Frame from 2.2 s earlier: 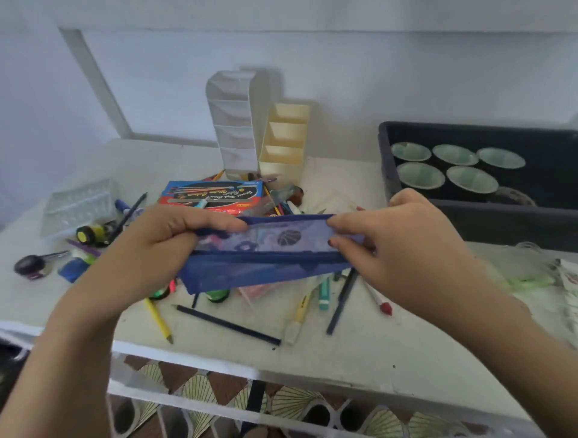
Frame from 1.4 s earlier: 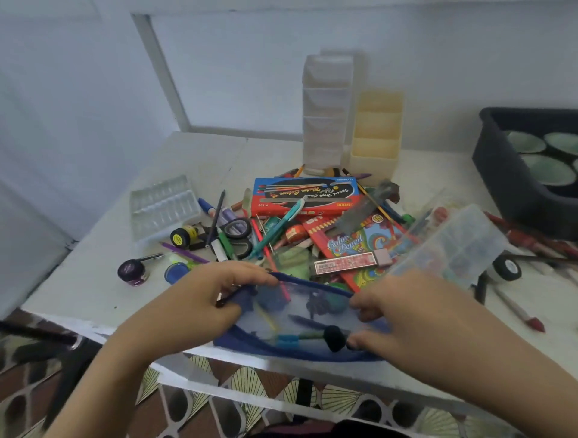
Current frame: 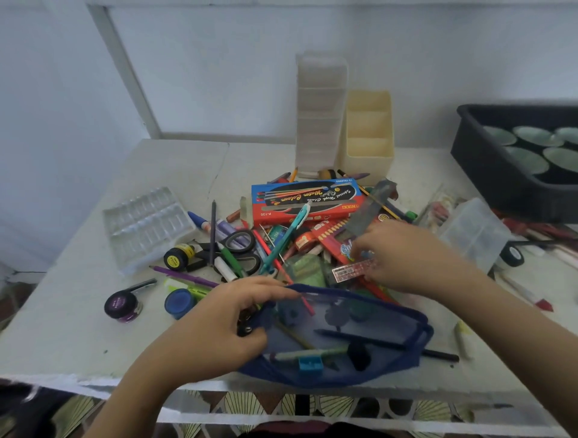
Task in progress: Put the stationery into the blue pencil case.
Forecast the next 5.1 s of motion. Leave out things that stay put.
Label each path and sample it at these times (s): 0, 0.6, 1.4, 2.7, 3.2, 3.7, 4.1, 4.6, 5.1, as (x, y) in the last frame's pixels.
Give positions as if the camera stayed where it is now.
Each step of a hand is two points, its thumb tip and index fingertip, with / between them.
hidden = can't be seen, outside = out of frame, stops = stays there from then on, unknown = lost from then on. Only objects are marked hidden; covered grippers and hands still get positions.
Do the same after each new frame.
blue mesh pencil case: (334, 336) (314, 343) (329, 336) (323, 336) (323, 337) (324, 339) (322, 339) (312, 339) (340, 341)
pencil lead case with pink label: (352, 271) (309, 294) (322, 346) stops
green transparent protractor: (307, 269) (307, 269) (305, 267) (322, 337) stops
teal mechanical pencil: (285, 238) (285, 238) (285, 238) (286, 218) (344, 366) stops
metal drawing compass with blue top: hidden hidden hidden hidden hidden hidden (295, 260) (340, 348) (340, 348)
left hand: (265, 329)/(311, 294) (265, 327)/(315, 293) (258, 331)/(298, 292) (262, 325)/(291, 283) (254, 328)/(288, 283) (253, 330)/(287, 282) (257, 331)/(288, 283) (260, 322)/(295, 278) (280, 316)/(311, 282)
right hand: (358, 256)/(342, 245) (316, 320)/(319, 297) (308, 276)/(303, 250) (274, 219)/(268, 207) (284, 238)/(288, 244) (267, 240)/(277, 246) (284, 249)/(288, 257) (334, 312)/(322, 303) (394, 209)/(403, 208)

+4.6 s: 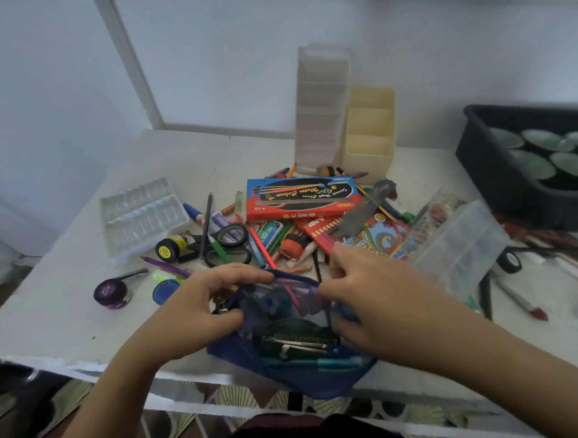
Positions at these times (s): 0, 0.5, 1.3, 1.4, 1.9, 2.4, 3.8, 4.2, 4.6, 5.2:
blue mesh pencil case: (294, 336) (322, 340) (326, 334) (325, 335) (326, 334) (327, 334) (324, 324) (323, 333) (299, 338) (298, 385)
yellow and black striped pencil: (372, 200) (375, 201) (420, 171) (373, 210) (310, 333) stops
short translucent gray ruler: (363, 210) (363, 210) (363, 210) (365, 206) (370, 194) (352, 168) (315, 323) (315, 323) (315, 323) hidden
purple pen with clear cap: (356, 175) (356, 175) (356, 175) (356, 175) (356, 175) hidden (342, 157) (291, 289) (275, 387) (275, 387)
left hand: (241, 317)/(280, 274) (264, 312)/(297, 279) (272, 303)/(303, 278) (272, 305)/(303, 278) (266, 305)/(302, 274) (268, 305)/(302, 276) (259, 304)/(298, 270) (256, 315)/(296, 279) (226, 336)/(280, 298) (213, 362)/(258, 362)
right hand: (317, 311)/(306, 300) (390, 209)/(400, 209) (439, 102)/(446, 103) (394, 133)/(400, 132) (351, 199)/(372, 192) (360, 193)/(362, 193) (368, 167)/(366, 169) (341, 298)/(335, 302) (345, 354)/(352, 320) (344, 383)/(354, 361)

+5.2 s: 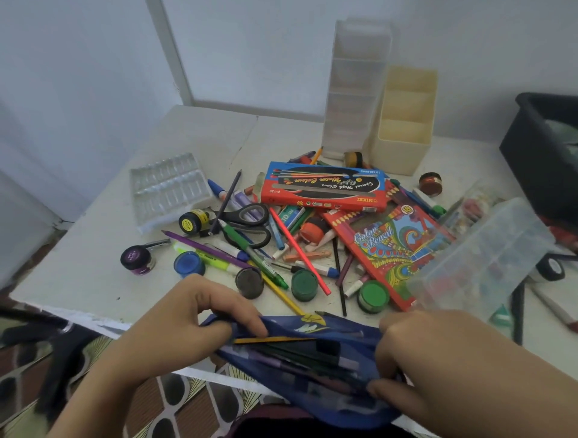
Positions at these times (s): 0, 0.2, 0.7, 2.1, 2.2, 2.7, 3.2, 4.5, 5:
blue mesh pencil case: (307, 366) (309, 361) (336, 341) (364, 334) (363, 333) (364, 332) (374, 332) (367, 329) (367, 330)
clear plastic compartment box: (483, 262) (483, 262) (467, 274) outside outside outside outside stops
clear ribbed plastic sleeve: (470, 212) (470, 212) (470, 212) (470, 212) (470, 212) (470, 212) (455, 224) (499, 171) (499, 171)
left hand: (226, 332)/(270, 339) (230, 323)/(272, 323) (277, 294)/(316, 280) (305, 279)/(340, 259) (312, 279)/(343, 260) (310, 279)/(341, 257) (324, 280)/(340, 253) (305, 276)/(343, 263) (310, 274)/(346, 252)
right hand: (355, 371)/(366, 351) (351, 367)/(361, 348) (500, 243)/(464, 206) outside outside (570, 228)/(573, 183) (461, 251)/(426, 207) (393, 264)/(410, 201) (374, 255)/(402, 200)

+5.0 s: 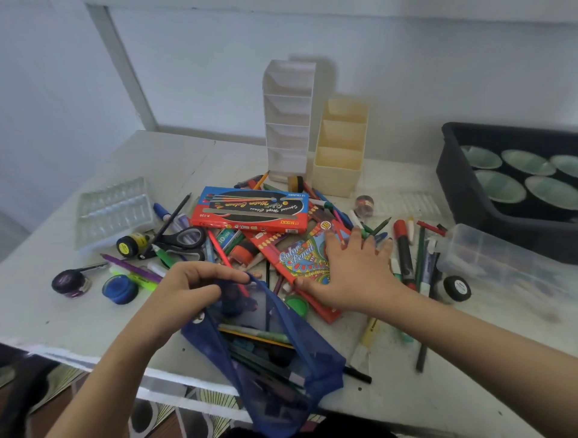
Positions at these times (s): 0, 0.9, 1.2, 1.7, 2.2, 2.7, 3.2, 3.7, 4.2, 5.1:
blue mesh pencil case: (266, 350) (260, 335) (259, 333) (257, 332) (259, 332) (257, 332) (257, 334) (241, 339) (244, 319) (236, 354)
red color pencil box: (307, 262) (372, 172) (374, 175) (398, 187) (419, 192) (386, 235) (381, 240) stops
left hand: (217, 297)/(253, 276) (209, 284)/(238, 268) (206, 285)/(237, 267) (206, 287)/(237, 268) (207, 286)/(236, 268) (207, 286)/(238, 267) (213, 285)/(231, 283) (182, 300)/(192, 315) (174, 324)/(181, 303) (152, 317)/(174, 302)
right hand: (293, 277)/(329, 223) (354, 198)/(377, 151) (354, 195)/(386, 160) (379, 207)/(400, 175) (433, 234)/(403, 173) (390, 275)/(382, 196) (301, 305)/(271, 271) (302, 353)/(261, 305) (322, 306)/(302, 298) (317, 355)/(333, 368)

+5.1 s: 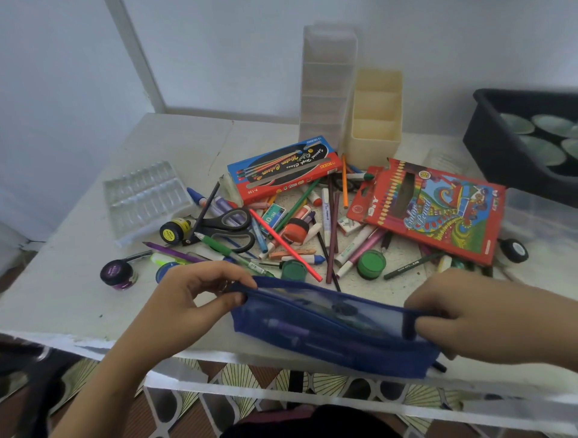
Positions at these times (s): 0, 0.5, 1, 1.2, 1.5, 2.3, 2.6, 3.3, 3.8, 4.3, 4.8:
blue mesh pencil case: (332, 327) (345, 305) (334, 307) (348, 319) (360, 341) (350, 359) (336, 351) (325, 301) (324, 302) (463, 208) outside
left hand: (244, 296)/(263, 280) (267, 289)/(284, 264) (279, 304)/(273, 277) (269, 314)/(272, 289) (268, 326)/(267, 289) (274, 310)/(282, 294) (272, 319)/(275, 308) (234, 292)/(243, 280) (247, 287)/(255, 267) (390, 186)/(397, 169) (569, 119)/outside
right hand: (412, 320)/(424, 332) (421, 286)/(424, 305) (327, 263)/(315, 252) (304, 232)/(285, 239) (269, 270)/(253, 282) (278, 308)/(286, 306) (283, 316)/(294, 317) (419, 281)/(435, 282) (362, 300)/(359, 285) (527, 206)/(492, 206) outside

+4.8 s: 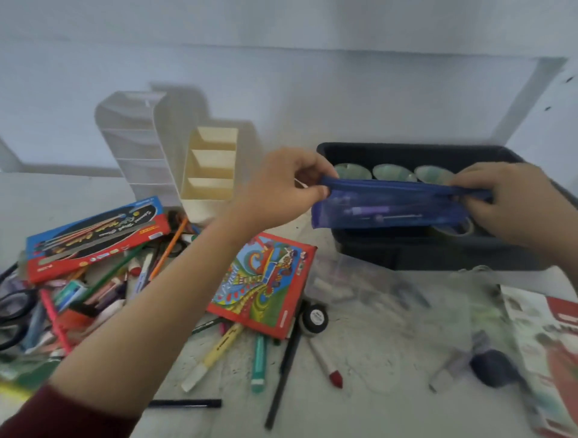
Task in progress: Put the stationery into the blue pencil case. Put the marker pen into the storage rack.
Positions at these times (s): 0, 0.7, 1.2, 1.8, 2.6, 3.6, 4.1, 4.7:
blue mesh pencil case: (393, 204) (426, 219) (406, 233) (412, 237) (412, 237) (412, 237) (412, 237) hidden
clear plastic compartment box: (388, 298) (388, 298) (388, 298) (388, 298) (385, 321) (314, 345) stops
light green marker pen: (488, 316) (488, 316) (488, 316) (488, 316) hidden (480, 317) (459, 297) (292, 198)
lavender marker pen: (459, 361) (459, 361) (459, 361) (459, 361) hidden (450, 373) (449, 350) (354, 274)
left hand: (326, 187)/(338, 180) (364, 206)/(373, 201) (363, 220)/(366, 228) (374, 251)/(384, 245) (372, 344)/(404, 272) (461, 311)/(441, 303) (450, 274)/(431, 272) (298, 208)/(307, 211)
right hand: (460, 192)/(441, 194) (473, 214)/(457, 213) (458, 226)/(448, 237) (463, 246)/(445, 241) (449, 384)/(428, 290) (467, 375)/(452, 368) (454, 347)/(437, 338) (366, 286)/(339, 276)

